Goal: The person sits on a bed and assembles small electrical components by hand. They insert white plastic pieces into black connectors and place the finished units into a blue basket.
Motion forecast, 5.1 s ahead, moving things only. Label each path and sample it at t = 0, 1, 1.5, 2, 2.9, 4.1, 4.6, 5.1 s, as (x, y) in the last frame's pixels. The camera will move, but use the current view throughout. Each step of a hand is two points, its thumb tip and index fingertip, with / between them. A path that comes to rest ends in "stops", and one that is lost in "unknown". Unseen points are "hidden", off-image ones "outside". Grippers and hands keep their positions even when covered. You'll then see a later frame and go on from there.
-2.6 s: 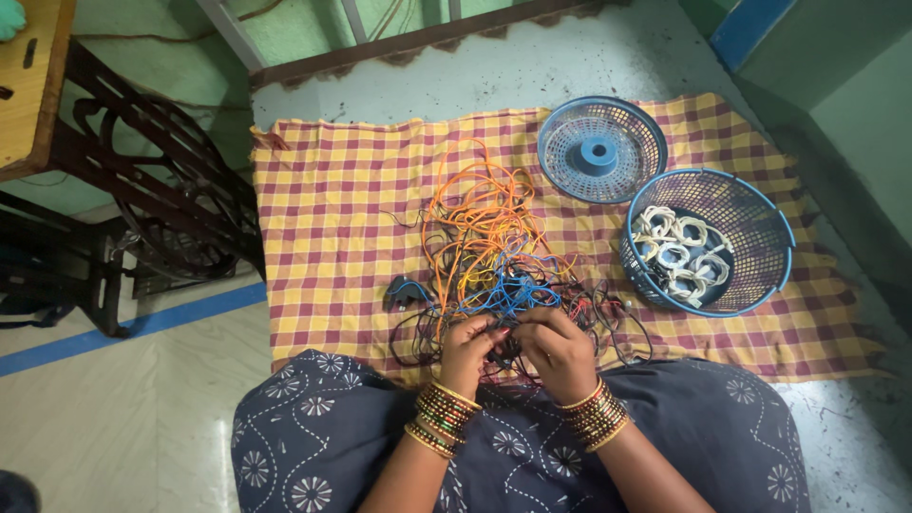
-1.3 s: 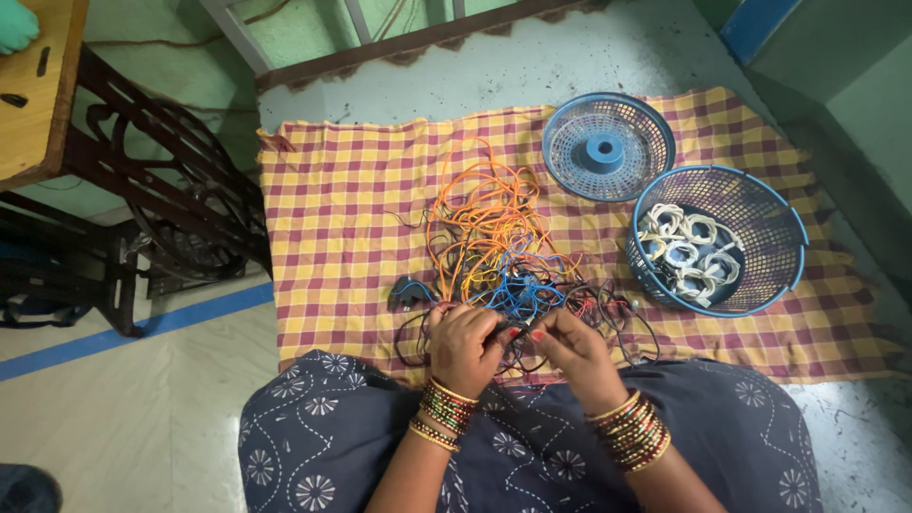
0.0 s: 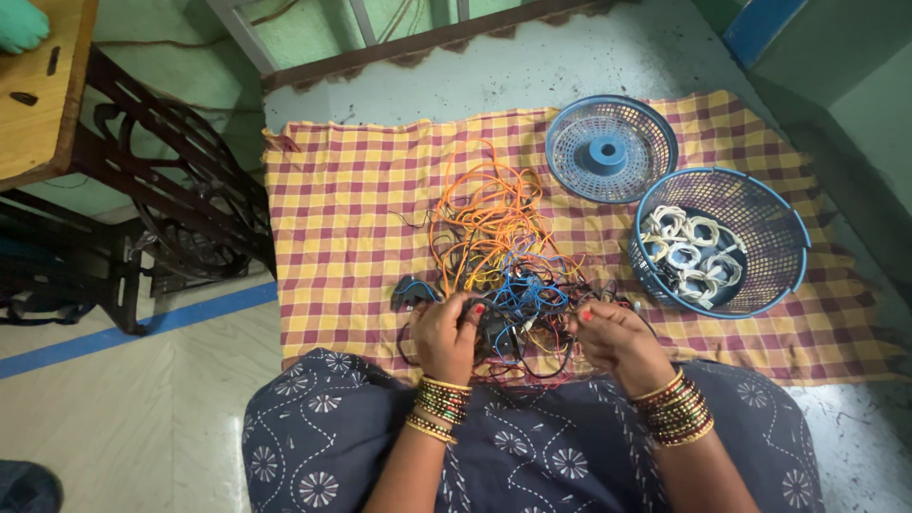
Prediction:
coiled black cable: (492, 325) (535, 357) (526, 353) (506, 337) (521, 340) (525, 339) (532, 352) (509, 339)
left hand: (482, 307)/(473, 300) (525, 350)/(531, 337) (509, 345)/(525, 329) (499, 332)/(495, 316) (518, 333)/(523, 316) (506, 343)/(529, 313) (517, 347)/(527, 332) (499, 336)/(497, 321)
right hand: (588, 313)/(577, 329) (605, 297)/(602, 295) (523, 342)/(523, 334) (516, 348)/(522, 337) (550, 336)/(542, 337) (581, 312)/(586, 311) (559, 325)/(561, 325) (526, 338)/(530, 331)

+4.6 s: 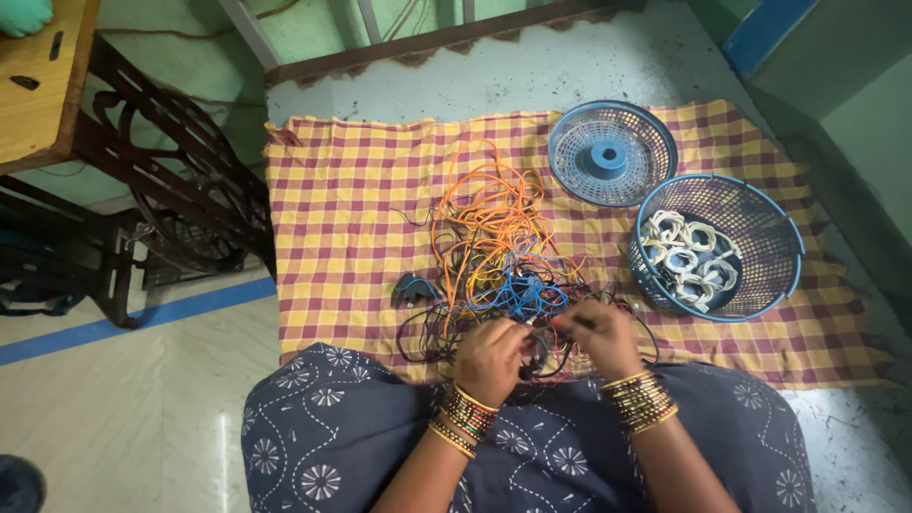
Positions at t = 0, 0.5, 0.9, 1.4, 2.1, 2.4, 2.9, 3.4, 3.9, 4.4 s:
coiled black cable: (533, 351) (511, 337) (508, 334) (521, 344) (521, 339) (513, 337) (512, 334) (541, 360) (532, 357) (506, 337)
left hand: (519, 345)/(529, 330) (501, 334)/(500, 319) (508, 326)/(496, 321) (521, 335)/(514, 327) (511, 333)/(513, 318) (505, 326)/(503, 312) (501, 328)/(517, 304) (532, 350)/(531, 340) (515, 346)/(527, 333) (502, 328)/(496, 318)
right hand: (561, 325)/(562, 325) (529, 337)/(532, 330) (517, 338)/(523, 325) (543, 337)/(539, 343) (544, 333)/(544, 340) (570, 330)/(562, 340) (580, 316)/(568, 322) (572, 309)/(574, 308) (536, 341)/(529, 338) (521, 344)/(521, 330)

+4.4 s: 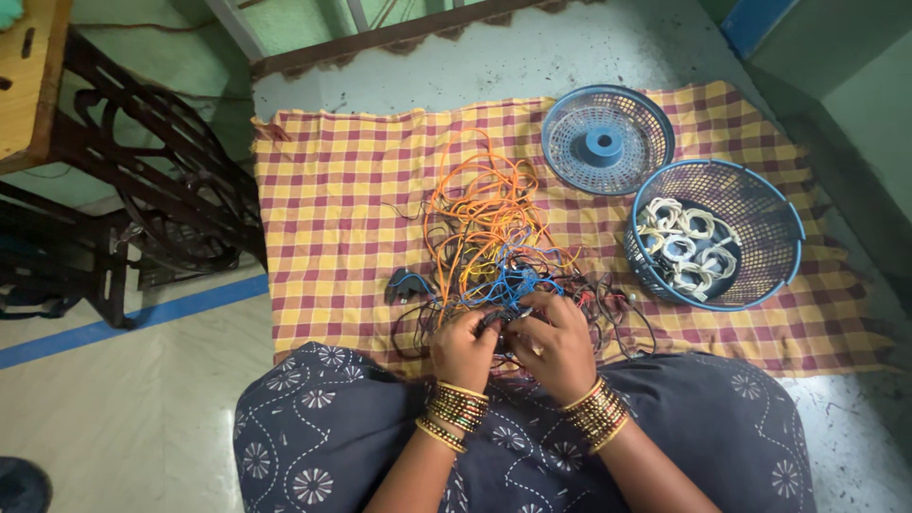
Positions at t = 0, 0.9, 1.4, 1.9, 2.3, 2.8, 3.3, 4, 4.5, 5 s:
coiled black cable: (499, 333) (500, 327) (507, 320) (522, 341) (521, 343) (513, 340) (497, 330) (509, 330) (512, 330) (521, 340)
left hand: (496, 323)/(489, 314) (502, 323)/(509, 320) (496, 312)/(490, 302) (511, 340)/(510, 325) (509, 338)/(513, 324) (499, 331)/(500, 315) (499, 323)/(486, 316) (502, 323)/(507, 309) (505, 319)/(506, 309) (511, 344)/(513, 320)
right hand: (514, 341)/(513, 326) (509, 337)/(519, 329) (561, 304)/(556, 314) (550, 310)/(552, 316) (555, 307)/(561, 310) (520, 332)/(513, 329) (505, 335)/(513, 330) (548, 326)/(538, 327) (551, 314)/(549, 324) (543, 313)/(540, 321)

